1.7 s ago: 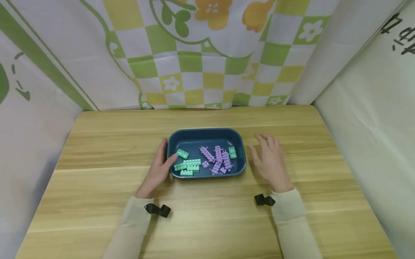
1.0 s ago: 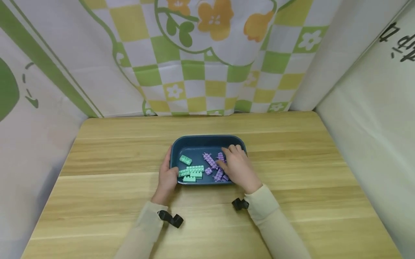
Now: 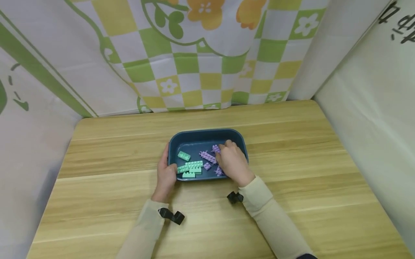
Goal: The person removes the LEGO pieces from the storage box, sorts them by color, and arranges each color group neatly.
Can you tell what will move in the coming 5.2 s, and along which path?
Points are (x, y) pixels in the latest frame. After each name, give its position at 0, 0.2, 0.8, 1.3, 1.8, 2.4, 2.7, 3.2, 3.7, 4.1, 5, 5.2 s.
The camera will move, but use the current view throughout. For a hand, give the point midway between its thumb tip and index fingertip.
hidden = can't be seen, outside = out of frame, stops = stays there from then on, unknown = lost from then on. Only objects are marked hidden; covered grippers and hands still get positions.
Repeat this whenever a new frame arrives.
long purple LEGO piece: (217, 150) (216, 148) (262, 136) (263, 151) (260, 154) (260, 155) (262, 159) stops
long purple LEGO piece: (230, 156) (230, 156) (230, 156) (230, 156) (230, 156) (230, 156) (230, 156) (230, 156) (224, 149) (227, 150) (232, 150) (232, 149)
right hand: (221, 151) (221, 149) (263, 137) (267, 160) (263, 164) (265, 163) (259, 140) (227, 152) (231, 158) (229, 161) (231, 156) (231, 156)

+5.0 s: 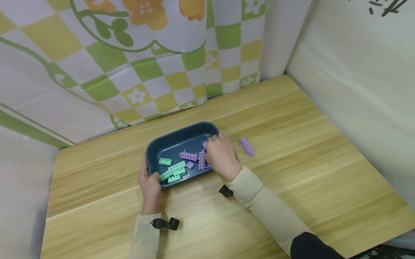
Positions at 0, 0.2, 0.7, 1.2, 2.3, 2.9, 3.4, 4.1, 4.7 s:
long purple LEGO piece: (205, 145) (205, 145) (206, 140) (255, 127) (255, 139) (256, 142) stops
long purple LEGO piece: (189, 156) (189, 156) (189, 156) (189, 156) (189, 156) (189, 156) (191, 153) (192, 149) (218, 125)
right hand: (212, 151) (212, 151) (215, 147) (257, 131) (260, 148) (248, 126) (197, 154) (198, 151) (224, 132)

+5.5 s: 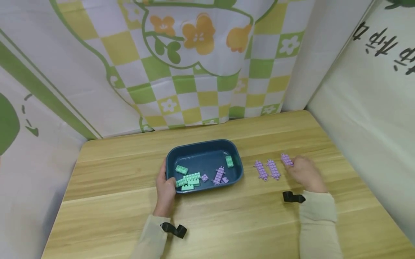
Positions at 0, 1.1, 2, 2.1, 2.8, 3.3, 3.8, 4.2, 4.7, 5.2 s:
long purple LEGO piece: (287, 160) hidden (287, 169) stops
long purple LEGO piece: (219, 175) (219, 175) (214, 180) (215, 178) (214, 176) (210, 172) (213, 162) (231, 161) (261, 190) (261, 197)
right hand: (289, 167) (272, 152) (215, 175) (215, 176) (215, 177) (214, 173) (214, 164) (232, 163) (261, 194) (262, 202)

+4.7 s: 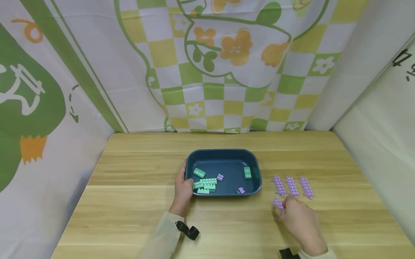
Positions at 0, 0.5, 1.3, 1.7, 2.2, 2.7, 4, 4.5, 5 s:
long purple LEGO piece: (279, 204) (278, 212) hidden hidden hidden hidden hidden (281, 219) (281, 219)
small square purple LEGO brick: (220, 177) (220, 177) (220, 177) (220, 177) (220, 177) (220, 177) (226, 173) (289, 194) (294, 211)
right hand: (280, 208) (280, 217) (244, 178) (231, 183) (236, 180) (244, 172) (227, 174) (286, 193) (292, 211)

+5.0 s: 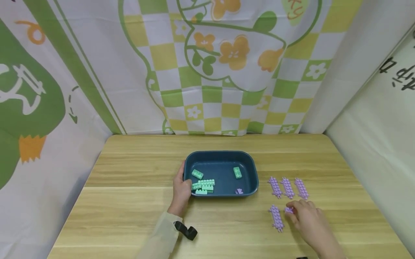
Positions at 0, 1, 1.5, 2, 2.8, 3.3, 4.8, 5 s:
small square purple LEGO brick: (239, 191) (239, 191) hidden hidden (234, 173) (264, 177) (300, 218) (300, 219)
right hand: (287, 210) (247, 180) (235, 187) (239, 188) (237, 169) (263, 176) (303, 215) (300, 199)

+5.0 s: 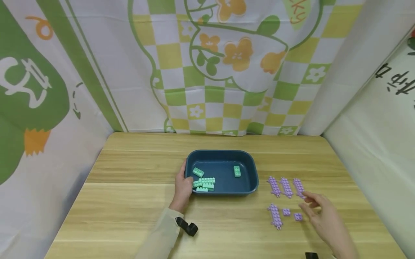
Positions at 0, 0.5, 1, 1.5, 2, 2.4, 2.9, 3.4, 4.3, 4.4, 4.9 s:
short mint green LEGO brick: (237, 170) (237, 170) (233, 170) (234, 163) (233, 198) (225, 207) stops
long mint green LEGO piece: (204, 181) (204, 181) (204, 181) (204, 181) (204, 181) (204, 181) (204, 181) (204, 181) (208, 175) (209, 175) (216, 173)
right hand: (299, 197) (235, 170) (235, 170) (234, 160) (232, 195) (224, 205) (229, 203) (219, 175) (219, 174) (221, 174) (227, 171)

